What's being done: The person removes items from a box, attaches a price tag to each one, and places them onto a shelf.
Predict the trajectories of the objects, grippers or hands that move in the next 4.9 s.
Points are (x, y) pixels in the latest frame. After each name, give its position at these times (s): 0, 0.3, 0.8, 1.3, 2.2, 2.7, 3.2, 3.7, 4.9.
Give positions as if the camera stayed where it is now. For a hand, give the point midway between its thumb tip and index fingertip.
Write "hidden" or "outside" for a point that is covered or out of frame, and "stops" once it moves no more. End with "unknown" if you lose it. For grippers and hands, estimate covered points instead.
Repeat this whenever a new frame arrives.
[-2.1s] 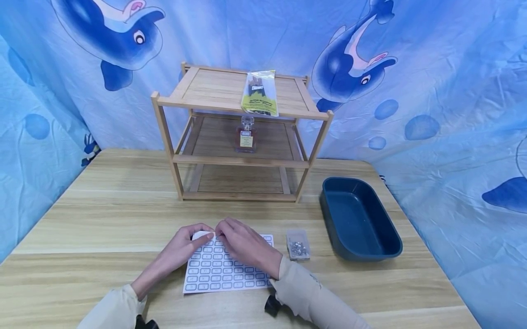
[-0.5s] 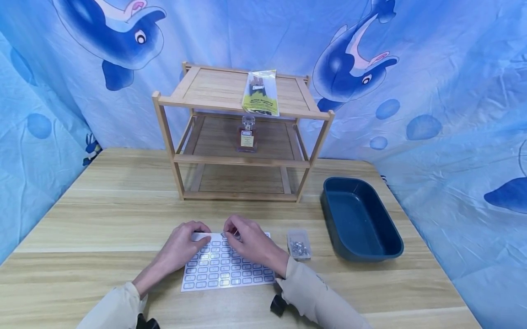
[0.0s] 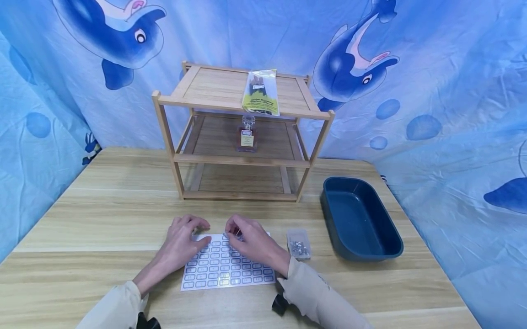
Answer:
small white price sticker: (226, 235) (225, 235) (227, 232) (230, 229) (245, 230) (258, 232) (271, 234) (281, 235) (296, 240)
left hand: (203, 235) (211, 236) (216, 243) (219, 235) (235, 236) (249, 238) (262, 239) (271, 239) (287, 246)
right hand: (220, 237) (221, 238) (222, 235) (230, 234) (246, 235) (259, 237) (272, 237) (283, 238) (299, 245)

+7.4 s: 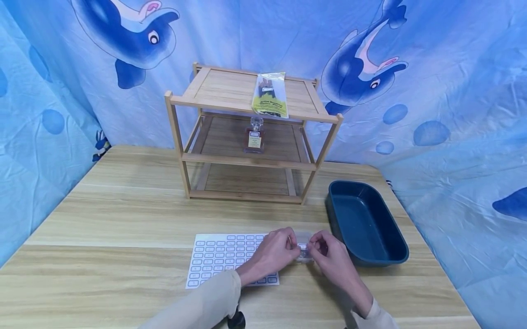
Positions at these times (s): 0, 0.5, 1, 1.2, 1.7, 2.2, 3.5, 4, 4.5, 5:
small white price sticker: (303, 247) (302, 246) (302, 246) (302, 247) (302, 247) (297, 243) (273, 221) (274, 218) stops
small clear plastic box of metal parts: (304, 249) (304, 249) (304, 247) (304, 247) (303, 246) (298, 244) (275, 221) (276, 218) stops
left hand: (293, 252) (294, 246) (295, 246) (295, 246) (294, 246) (288, 242) (229, 196) (180, 163) (169, 154) (171, 151)
right hand: (306, 247) (304, 248) (302, 247) (302, 248) (302, 249) (296, 245) (273, 223) (274, 219) stops

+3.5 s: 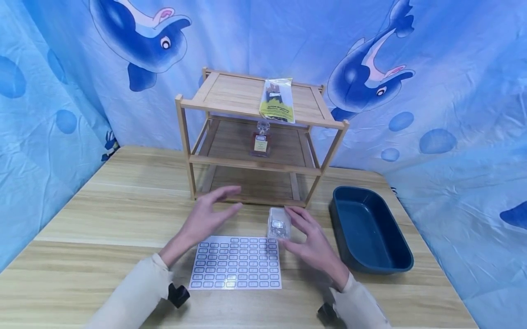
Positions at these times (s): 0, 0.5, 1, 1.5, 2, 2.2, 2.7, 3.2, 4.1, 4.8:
small white price sticker: (278, 224) (278, 221) (277, 220) (277, 219) (276, 217) (276, 215) (273, 209) (267, 201) (259, 192) (256, 187)
small clear plastic box of metal parts: (279, 224) (280, 221) (278, 220) (278, 219) (278, 217) (277, 215) (275, 209) (268, 202) (261, 193) (257, 188)
left hand: (235, 198) (188, 165) (178, 155) stops
right hand: (277, 226) (278, 223) (277, 222) (276, 221) (276, 219) (275, 218) (272, 211) (266, 203) (258, 193) (255, 187)

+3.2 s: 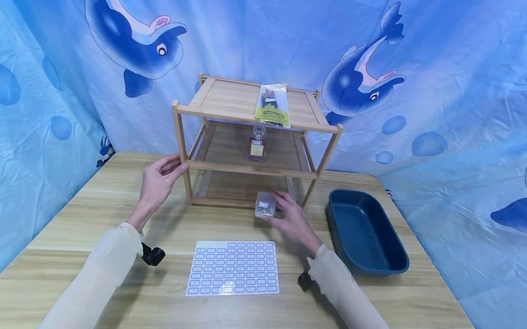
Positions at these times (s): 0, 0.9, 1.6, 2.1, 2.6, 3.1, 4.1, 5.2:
small white price sticker: (263, 205) (256, 196) (252, 191) (252, 188) stops
small clear plastic box of metal parts: (265, 206) (258, 196) (254, 192) (253, 189) stops
right hand: (263, 207) (255, 197) (252, 190) (251, 188) stops

